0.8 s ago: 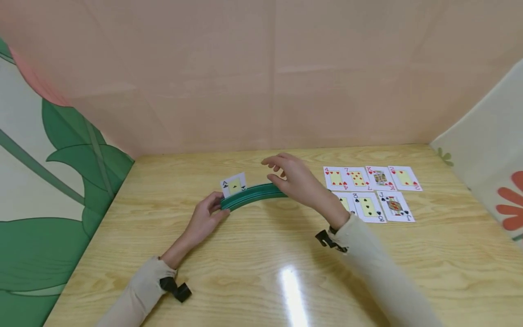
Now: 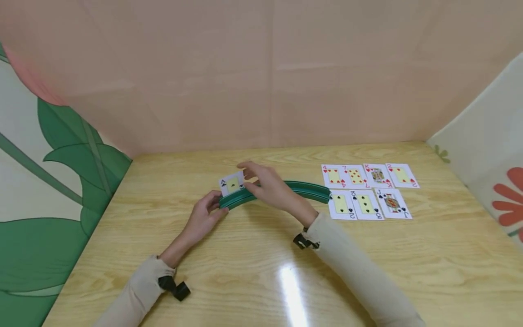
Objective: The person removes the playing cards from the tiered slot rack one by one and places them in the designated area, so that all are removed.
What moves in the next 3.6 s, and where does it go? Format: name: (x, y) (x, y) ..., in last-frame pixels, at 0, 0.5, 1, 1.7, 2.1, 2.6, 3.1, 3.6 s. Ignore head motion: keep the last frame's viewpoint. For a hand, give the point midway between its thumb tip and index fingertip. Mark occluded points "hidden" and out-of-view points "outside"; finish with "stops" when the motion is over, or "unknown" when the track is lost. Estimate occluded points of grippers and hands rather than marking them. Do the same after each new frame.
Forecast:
ace of clubs playing card: (234, 184) (235, 186) (236, 187) (237, 184) (241, 174) (251, 166) (267, 155) (280, 163)
right hand: (249, 176) (251, 184) (252, 184) (254, 182) (259, 171) (267, 159) (288, 147) (297, 161)

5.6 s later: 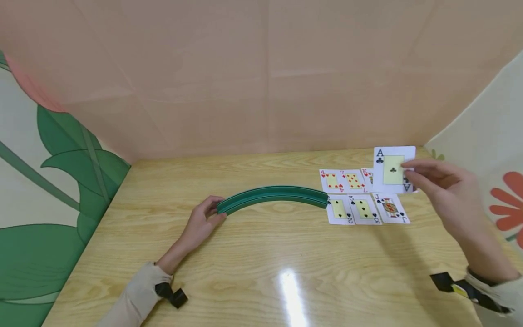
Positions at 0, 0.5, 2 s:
ace of clubs playing card: hidden (405, 176) (419, 208)

